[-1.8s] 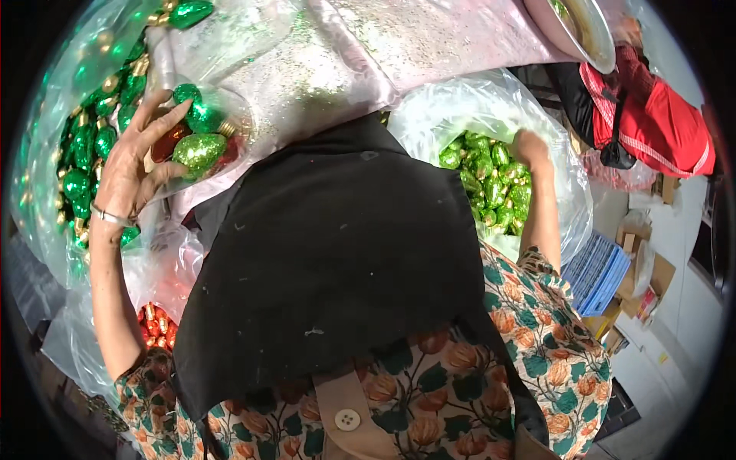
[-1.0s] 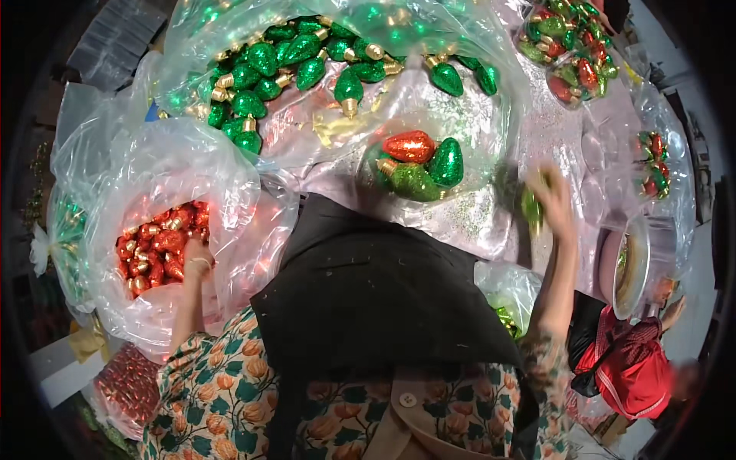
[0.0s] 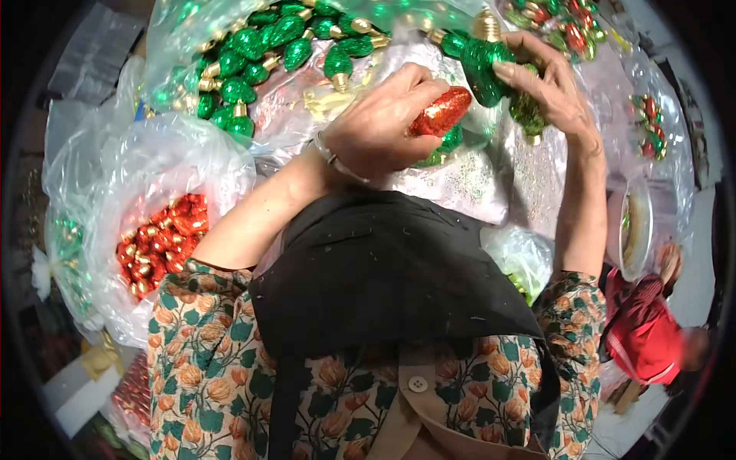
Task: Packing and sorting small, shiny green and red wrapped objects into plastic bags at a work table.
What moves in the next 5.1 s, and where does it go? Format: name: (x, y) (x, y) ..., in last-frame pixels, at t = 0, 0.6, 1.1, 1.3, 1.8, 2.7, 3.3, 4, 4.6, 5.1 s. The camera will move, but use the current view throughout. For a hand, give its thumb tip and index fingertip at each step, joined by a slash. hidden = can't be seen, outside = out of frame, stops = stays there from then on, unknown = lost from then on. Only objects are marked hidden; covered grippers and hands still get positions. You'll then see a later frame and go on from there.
clear plastic tub: (443, 145) (443, 145) (399, 134) (395, 133) (410, 150) (440, 139) (450, 134) (573, 73) (566, 25) (566, 25)
lime glitter bulb ornament: (528, 112) (500, 133) (489, 164) (483, 157) (469, 144) (456, 116) (447, 99) (598, 62) hidden hidden
dark green glitter bulb ornament: (486, 67) (445, 99) (454, 117) (439, 126) (403, 127) (408, 114) (497, 72) (565, 49) hidden hidden
red glitter bulb ornament: (442, 112) (454, 153) (457, 155) (455, 160) (445, 163) (454, 148) (458, 144) hidden hidden hidden
left hand: (435, 140)/(450, 90) (430, 181)/(452, 156) (427, 186)/(442, 158) (423, 197)/(443, 175) (431, 196)/(447, 165) (422, 167)/(442, 129) (443, 153)/(450, 105) (259, 126)/(251, 108) (159, 225)/(157, 221) (230, 231)/(228, 226)
right hand: (506, 63)/(495, 44) (459, 98)/(457, 71) (459, 89)/(467, 93) (439, 104)/(451, 115) (401, 115)/(433, 124) (395, 80)/(406, 48) (479, 119)/(473, 103) (576, 74)/(582, 72) (596, 71)/(601, 72) (608, 81)/(619, 88)

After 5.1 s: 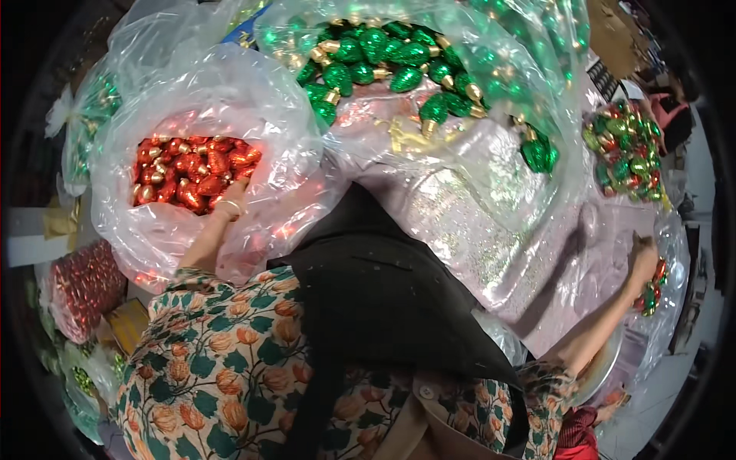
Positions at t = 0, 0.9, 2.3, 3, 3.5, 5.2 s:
clear plastic tub: hidden hidden (490, 218) (475, 231) (465, 245) (459, 209)
dark green glitter bulb ornament: hidden hidden (519, 200) (463, 206) hidden (450, 192)
lime glitter bulb ornament: hidden hidden (550, 218) (456, 229) (445, 235) (429, 212)
red glitter bulb ornament: hidden hidden hidden (479, 245) (468, 251) (458, 226)
left hand: (249, 190)/(249, 184) (422, 53)/(426, 31) (512, 224)/(539, 194) (437, 229)/(464, 231) (444, 221)/(468, 230) (234, 123)/(234, 122)
right hand: (635, 232)/(641, 241) (561, 360)/(559, 358) (562, 233)/(581, 223) (512, 229)/(510, 215) (453, 237)/(452, 220) (471, 383)/(474, 373)

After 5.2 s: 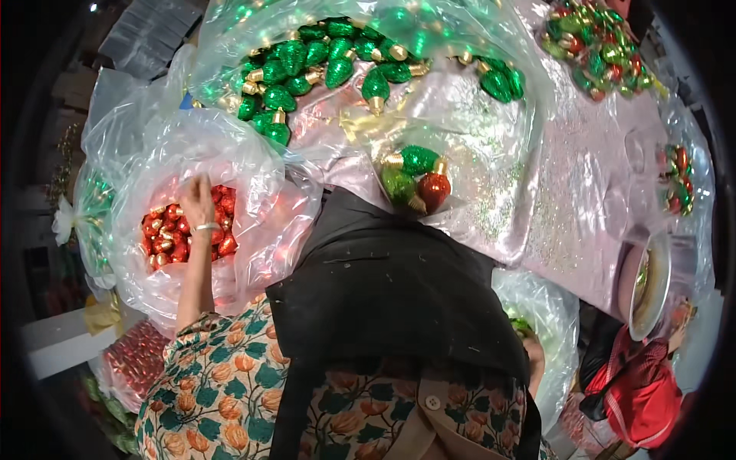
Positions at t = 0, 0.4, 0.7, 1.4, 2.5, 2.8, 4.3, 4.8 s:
clear plastic tub: (419, 172) (419, 172) (419, 172) (419, 172) (424, 177) (426, 177) (401, 173) (408, 170)
lime glitter bulb ornament: (521, 329) (550, 176) (540, 178) (495, 188) (478, 153) (474, 163) (485, 124) (504, 122)
dark green glitter bulb ornament: (496, 84) (496, 84) (493, 76) (468, 140) (455, 164) (447, 168) (415, 180) (422, 177)
red glitter bulb ornament: hidden hidden hidden (376, 109) hidden hidden (387, 162) (399, 160)
left hand: (204, 183)/(205, 182) (244, 248)/(246, 233) (245, 219)/(260, 204) (374, 126)/(366, 83) (423, 187)/(428, 164) (413, 163)/(435, 147) (398, 140)/(405, 138) (408, 133)/(412, 131)
right hand: (525, 344)/(525, 333) (538, 154)/(543, 142) (486, 77)/(501, 64) (477, 140)/(477, 107) (465, 175)/(456, 117) (465, 176)/(438, 127) (436, 157)/(445, 157) (452, 151)/(460, 149)

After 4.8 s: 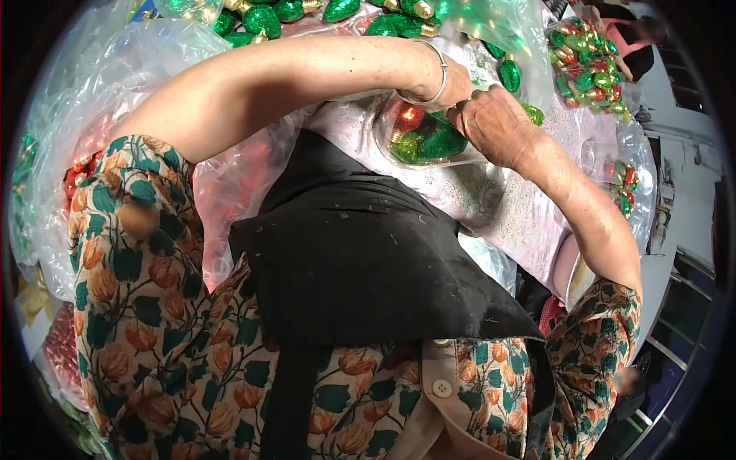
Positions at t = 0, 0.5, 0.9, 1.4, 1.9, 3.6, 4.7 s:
lime glitter bulb ornament: (530, 115) (502, 117) (474, 120) hidden hidden (458, 125) (458, 125)
dark green glitter bulb ornament: (440, 140) (422, 147) (434, 147) (427, 132) stops
red glitter bulb ornament: (408, 116) (401, 115) (413, 116) (428, 118) (443, 120) (451, 106) (451, 106)
left hand: (429, 92)/(431, 91) (431, 144)/(430, 106) (441, 144)/(437, 111) (439, 116)/(433, 96) (425, 126)/(430, 100) (461, 94)/(494, 60) (164, 182)/(160, 172)
right hand: (469, 122)/(475, 123) (479, 117)/(487, 114) (482, 106)/(490, 88) (460, 120)/(461, 118) (450, 116)/(457, 117) (431, 287)/(441, 285) (499, 86)/(514, 76)

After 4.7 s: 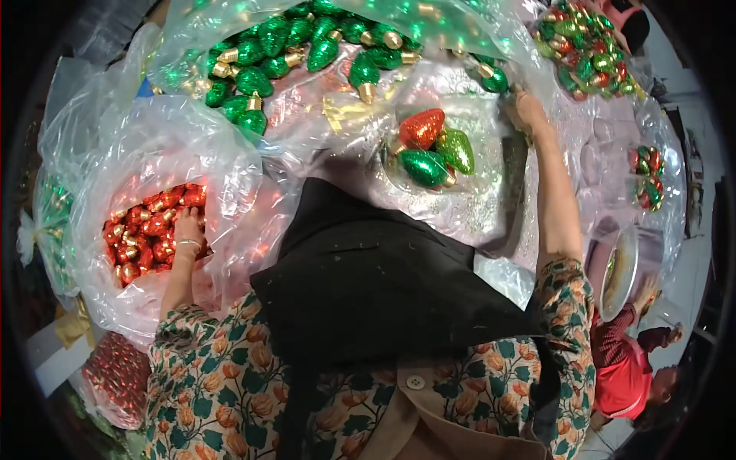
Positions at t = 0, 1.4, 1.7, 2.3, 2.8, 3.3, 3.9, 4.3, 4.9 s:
clear plastic tub: (430, 149) (424, 161) (444, 153) (460, 158) (458, 169) (448, 163) (438, 175) (496, 181) (563, 58)
dark green glitter bulb ornament: (493, 78) (497, 136) (479, 155) (478, 157) (478, 157) (490, 168) (502, 180) (574, 180) hidden
lime glitter bulb ornament: hidden (539, 167) (528, 157) (508, 140) (467, 143) (453, 151) (470, 155) (551, 161) hidden
red glitter bulb ornament: hidden (460, 178) (468, 181) (474, 189) (475, 199) (477, 209) (482, 209) (557, 195) hidden
left hand: (202, 225)/(198, 216) (448, 215)/(466, 189) (456, 217)/(474, 196) (455, 210)/(475, 191) (447, 221)/(466, 200) (456, 213)/(474, 198) (453, 224)/(488, 193) (408, 166)/(419, 141) (274, 161)/(271, 159)
right hand: (504, 101)/(518, 86) (532, 132)/(526, 113) (485, 137)/(492, 126) (474, 103)/(474, 101) (476, 91)/(466, 100) (460, 134)/(467, 129) (478, 240)/(475, 224) (561, 222)/(570, 214) (577, 53)/(583, 49)

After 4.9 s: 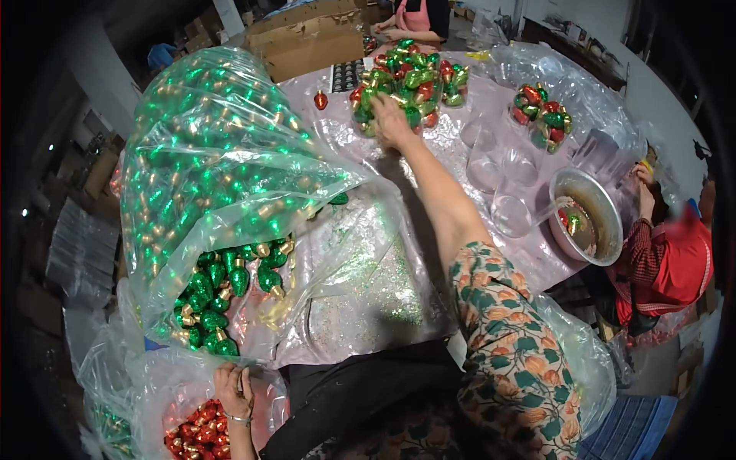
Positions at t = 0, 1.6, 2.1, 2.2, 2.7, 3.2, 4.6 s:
clear plastic tub: (393, 115) (409, 111) hidden hidden hidden hidden hidden
lime glitter bulb ornament: hidden hidden hidden hidden (476, 292) (313, 334) (313, 334)
red glitter bulb ornament: hidden hidden hidden hidden (180, 375) (187, 332) hidden
dark green glitter bulb ornament: hidden hidden hidden hidden hidden (210, 314) (299, 259)
left hand: (241, 372)/(238, 373) (269, 445)/(266, 442) (274, 447)/(278, 439) (276, 448)/(279, 440) (191, 379)/(179, 363) (218, 328)/(215, 310) (296, 255)/(282, 244)
right hand: (376, 116)/(376, 107) (546, 342)/(549, 342) (479, 337)/(479, 330) (480, 332)/(481, 325) (473, 299)/(484, 283) (351, 300)/(348, 276) (352, 304)/(350, 293)

